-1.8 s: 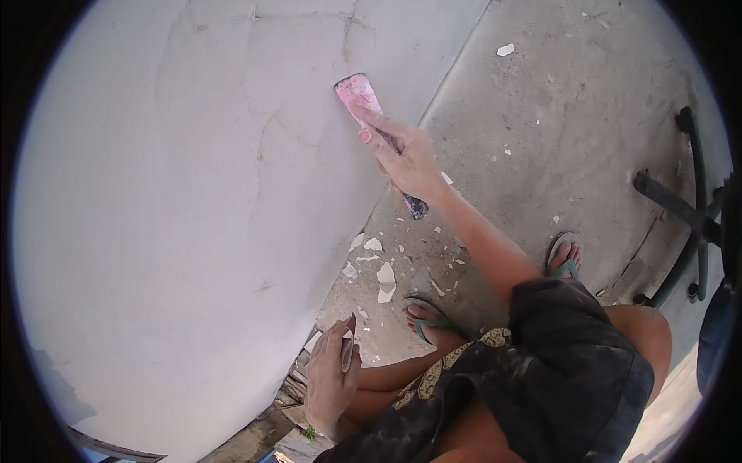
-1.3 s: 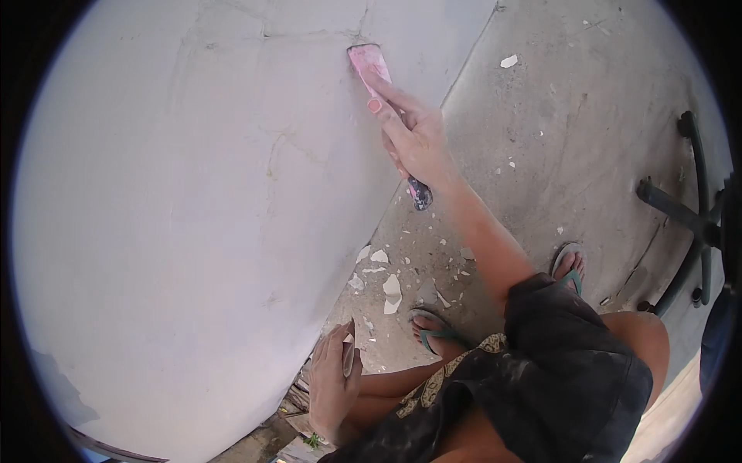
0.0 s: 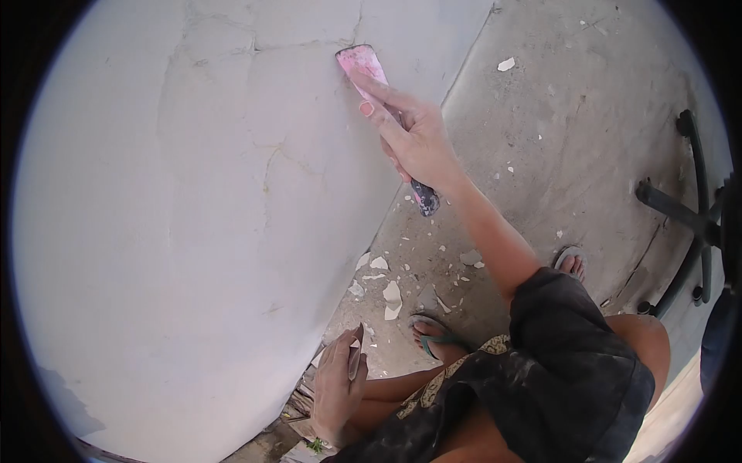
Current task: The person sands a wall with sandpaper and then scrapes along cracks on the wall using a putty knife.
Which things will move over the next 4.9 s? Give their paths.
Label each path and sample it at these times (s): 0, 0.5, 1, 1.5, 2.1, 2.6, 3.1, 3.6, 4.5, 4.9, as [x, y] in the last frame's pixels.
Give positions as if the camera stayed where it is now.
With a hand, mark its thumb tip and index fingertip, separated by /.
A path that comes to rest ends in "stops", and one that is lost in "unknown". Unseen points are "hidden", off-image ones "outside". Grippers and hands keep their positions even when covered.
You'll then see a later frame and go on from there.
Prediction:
pink-bladed putty knife: [381, 110] [382, 105] [438, 151] [500, 122] [475, 116] [406, 131] [412, 113] [388, 111] [382, 107] [403, 127]
right hand: [362, 112]/[352, 83] [363, 102]/[357, 72] [436, 154]/[422, 120] [512, 141]/[507, 109] [482, 137]/[486, 132] [410, 143]/[421, 153] [411, 134]/[425, 149] [393, 126]/[412, 144] [382, 128]/[400, 140] [404, 147]/[422, 162]

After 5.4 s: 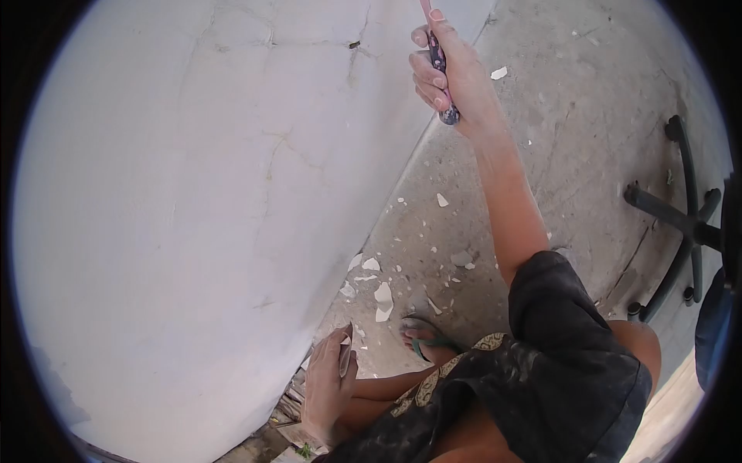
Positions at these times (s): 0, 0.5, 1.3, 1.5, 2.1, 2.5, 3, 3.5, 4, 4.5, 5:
pink-bladed putty knife: [434, 35] [415, 116] [409, 109] [397, 116] [382, 87] [413, 100] [407, 116] [409, 103] [384, 115] [394, 111] [408, 107]
right hand: [437, 22]/[408, 54] [418, 132]/[422, 108] [416, 134]/[410, 105] [405, 138]/[400, 108] [390, 119]/[381, 98] [418, 122]/[412, 99] [410, 139]/[405, 109] [411, 126]/[411, 92] [385, 141]/[379, 104] [394, 131]/[390, 100] [404, 114]/[396, 78]

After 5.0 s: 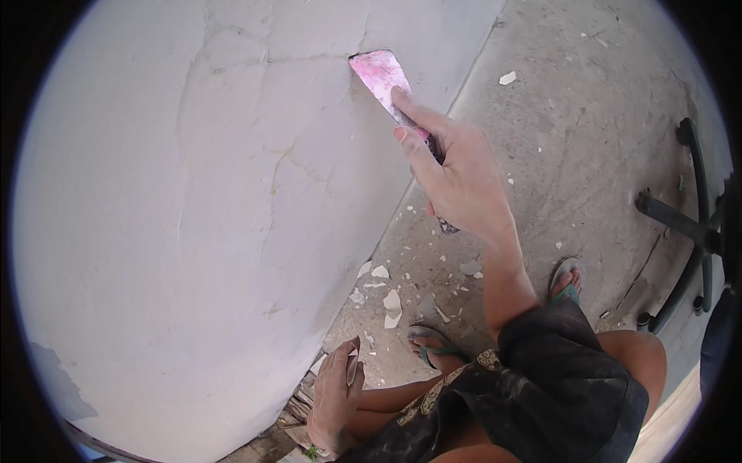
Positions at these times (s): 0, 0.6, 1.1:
pink-bladed putty knife: [409, 122] [410, 135] [448, 128]
right hand: [405, 130]/[397, 92] [412, 121]/[389, 99] [447, 141]/[447, 104]

